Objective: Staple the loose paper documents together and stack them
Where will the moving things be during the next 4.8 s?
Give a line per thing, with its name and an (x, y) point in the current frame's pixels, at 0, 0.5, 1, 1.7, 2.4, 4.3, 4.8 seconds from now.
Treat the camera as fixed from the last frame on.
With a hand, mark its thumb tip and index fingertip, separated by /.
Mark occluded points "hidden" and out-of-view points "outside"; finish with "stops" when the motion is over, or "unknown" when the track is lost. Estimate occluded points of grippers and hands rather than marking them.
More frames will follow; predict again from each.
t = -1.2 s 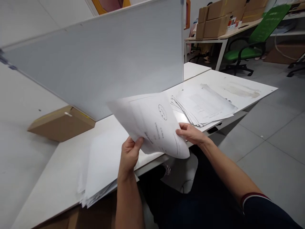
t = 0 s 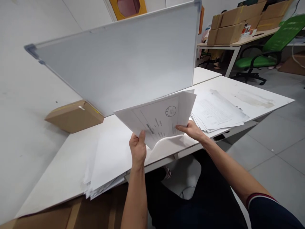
paper set with stamped cover page: (158, 118) (161, 121) (167, 125) (169, 129) (195, 157) (202, 139) (158, 147)
left hand: (144, 132)/(143, 126) (142, 133)/(124, 124) (154, 140)/(152, 136) (153, 141)/(153, 141) (158, 138)/(158, 135) (156, 139)/(157, 129) unknown
right hand: (176, 128)/(173, 126) (190, 109)/(190, 114) (189, 109)/(194, 114) (189, 115)/(190, 119) (208, 156)/(207, 164) (214, 144)/(213, 148) unknown

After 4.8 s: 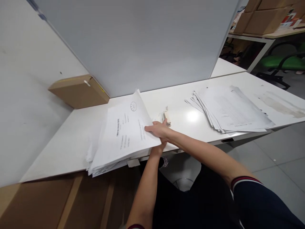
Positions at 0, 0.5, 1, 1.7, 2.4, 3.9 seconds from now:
paper set with stamped cover page: (166, 138) (120, 138) stops
paper set with printed form header: (234, 109) (234, 109) (235, 105) (213, 127) (205, 133) (203, 91)

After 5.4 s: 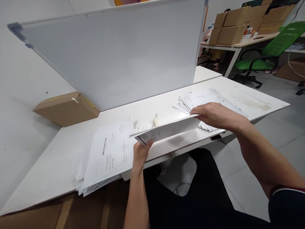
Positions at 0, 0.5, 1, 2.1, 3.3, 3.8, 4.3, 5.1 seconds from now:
paper set with printed form header: (166, 128) (166, 129) (191, 150) (190, 149) hidden (110, 151) stops
paper set with printed receipts: (210, 97) (210, 97) (210, 97) (210, 97) (210, 97) (210, 97) (197, 106) (176, 121)
left hand: (153, 140)/(151, 139) (152, 140)/(151, 137) (155, 136)/(155, 136) (155, 134)/(158, 126) unknown
right hand: (196, 115)/(198, 121) (195, 118)/(198, 123) (210, 149)/(213, 157) (207, 153)/(205, 158) unknown

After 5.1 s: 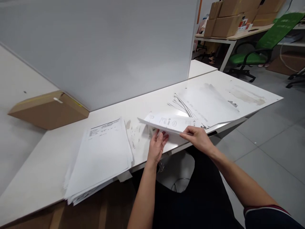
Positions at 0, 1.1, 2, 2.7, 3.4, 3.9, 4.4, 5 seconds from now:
paper set with printed receipts: (169, 123) (178, 135) (154, 110) (158, 114) (161, 124) (168, 133) (178, 130) (192, 154)
right hand: (181, 133)/(185, 138) (187, 116)/(187, 114) (180, 107)/(176, 104) (177, 116)/(172, 113) (192, 111)/(187, 114) (195, 122)/(197, 126) (203, 121)/(204, 125) (202, 149)/(199, 155)

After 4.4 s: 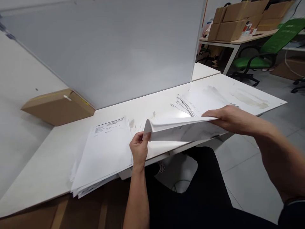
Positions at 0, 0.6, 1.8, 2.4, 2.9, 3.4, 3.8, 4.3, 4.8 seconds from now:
paper set with printed receipts: (182, 128) (194, 154) (193, 152) (192, 150) (124, 144) (107, 154) stops
blank white paper set: (207, 101) (207, 101) (207, 101) (207, 101) (207, 101) (207, 101) (207, 101) (209, 101) (196, 100)
left hand: (149, 133)/(148, 133) (152, 133)/(151, 125) (149, 133)/(151, 125) (150, 137)/(155, 126) unknown
right hand: (207, 120)/(207, 125) (204, 149)/(201, 154) (201, 148)/(197, 151) (202, 147)/(199, 149) (141, 135)/(141, 136) (128, 135)/(139, 144) (195, 112)/(199, 108) (204, 109)/(204, 109) (202, 105)/(204, 108)

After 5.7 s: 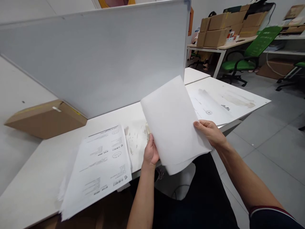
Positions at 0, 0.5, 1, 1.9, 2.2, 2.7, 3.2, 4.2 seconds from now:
blank white paper set: (174, 124) (182, 147) (180, 146) (159, 115) (160, 108) (150, 112) (146, 120) (164, 136)
left hand: (151, 133)/(158, 131) (157, 140)/(159, 141) (158, 139)/(159, 135) (137, 125)/(139, 123) (145, 126)/(145, 124) (146, 131)/(145, 130) (137, 130)/(134, 125) (138, 140)/(139, 140)
right hand: (195, 123)/(195, 130) (199, 142)/(197, 146) (193, 142)/(192, 144) (177, 123)/(173, 122) (176, 116)/(173, 118) (168, 126)/(168, 130) (177, 119)/(173, 118) (195, 122)/(196, 128)

